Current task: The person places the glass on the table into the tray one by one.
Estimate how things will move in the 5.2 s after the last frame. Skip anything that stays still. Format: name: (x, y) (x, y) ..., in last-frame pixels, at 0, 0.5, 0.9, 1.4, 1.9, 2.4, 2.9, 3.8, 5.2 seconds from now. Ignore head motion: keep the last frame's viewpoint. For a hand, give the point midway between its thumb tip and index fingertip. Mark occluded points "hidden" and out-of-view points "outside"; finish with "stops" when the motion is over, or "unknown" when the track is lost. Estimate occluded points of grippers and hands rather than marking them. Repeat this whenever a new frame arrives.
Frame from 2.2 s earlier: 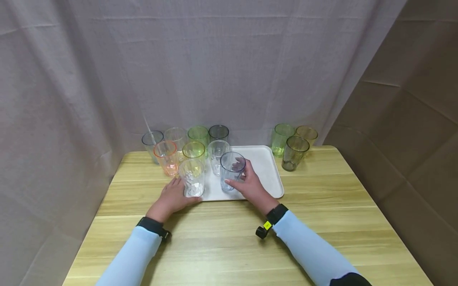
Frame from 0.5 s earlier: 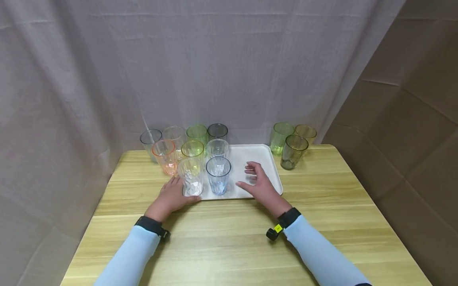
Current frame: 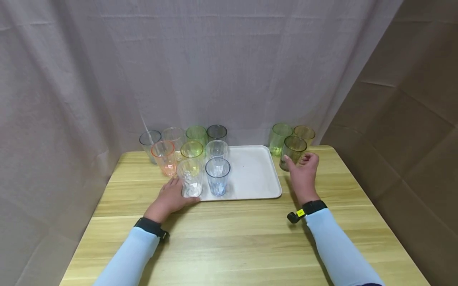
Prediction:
dark gray translucent glass: (292, 153) (292, 153) (294, 152) (267, 152) (242, 140) stops
right hand: (302, 155) (300, 151) (299, 151) (274, 151) (251, 139) (248, 140) (248, 140) (289, 154) (313, 143)

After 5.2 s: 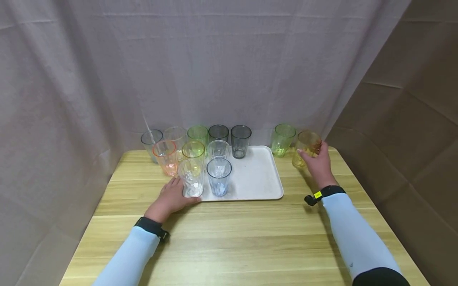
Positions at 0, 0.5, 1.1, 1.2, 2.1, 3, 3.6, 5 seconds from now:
amber translucent glass: (306, 149) (283, 154) (249, 157) (247, 158) (243, 158) stops
green translucent glass: (283, 140) (283, 140) (283, 140) (283, 140) (283, 140) (283, 140) (283, 140) (286, 171)
right hand: (315, 144) (293, 148) (259, 152) (256, 153) (251, 153) (290, 146) (291, 134) (296, 164)

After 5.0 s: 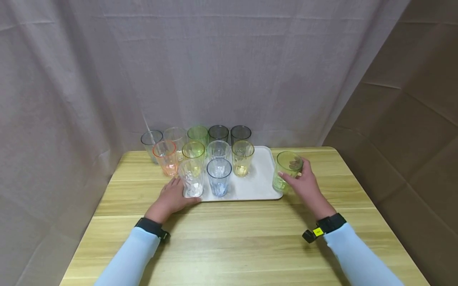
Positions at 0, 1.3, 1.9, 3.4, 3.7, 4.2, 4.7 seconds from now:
green translucent glass: (286, 172) (245, 178) stops
orange-pink translucent glass: (167, 158) (167, 158) (167, 158) (164, 163) (158, 178) (182, 203) (235, 217)
right hand: (295, 164) (252, 172) (253, 172) (269, 199) (269, 199) (262, 204) (248, 216)

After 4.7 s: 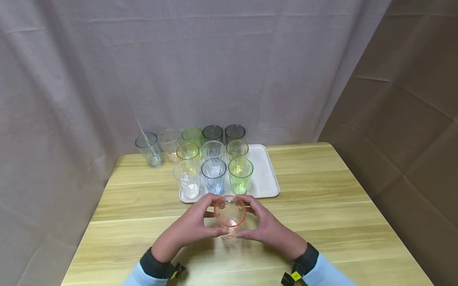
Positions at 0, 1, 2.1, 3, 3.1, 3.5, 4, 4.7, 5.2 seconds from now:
orange-pink translucent glass: (230, 216) (261, 204) (258, 138) stops
left hand: (234, 216) (203, 205) (191, 205) (190, 204) (189, 204) (187, 202) (187, 203) (153, 156) (155, 144)
right hand: (243, 215) (268, 202) (267, 134) (268, 138) (272, 141) (277, 175) (273, 200) (271, 202) (273, 205)

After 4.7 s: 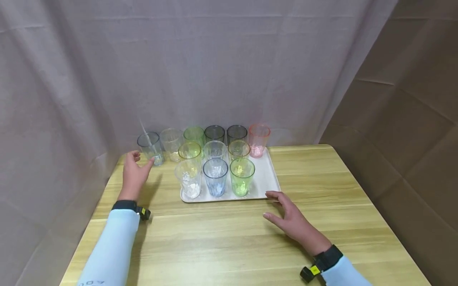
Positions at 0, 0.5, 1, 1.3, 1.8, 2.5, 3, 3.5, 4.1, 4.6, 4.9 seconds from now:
blue translucent glass: (151, 149) (151, 148) (150, 162) (150, 182) (165, 201) (235, 217) (240, 219) (266, 208) (272, 166) (263, 152) (261, 154)
left hand: (154, 155) (157, 143) (153, 159) (152, 179) (169, 197) (238, 213) (241, 214) (197, 207) (195, 207) (191, 207) (191, 207)
right hand: (272, 202) (274, 205) (276, 204) (277, 204) (276, 203) (252, 213) (249, 215) (274, 205) (281, 162) (272, 147) (270, 150)

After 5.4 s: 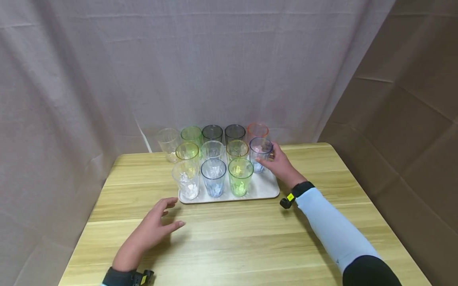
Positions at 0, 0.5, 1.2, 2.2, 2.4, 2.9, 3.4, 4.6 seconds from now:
clear colorless glass: (170, 145) (170, 145) (170, 145) (169, 145) (165, 148) (151, 181) (180, 207) (254, 217)
left hand: (188, 209) (186, 206) (179, 195) (174, 140) (169, 143) (153, 175) (184, 201) (216, 211)
right hand: (269, 150) (279, 163) (273, 204) (274, 209) (275, 208) (277, 208) (271, 208) (262, 214)

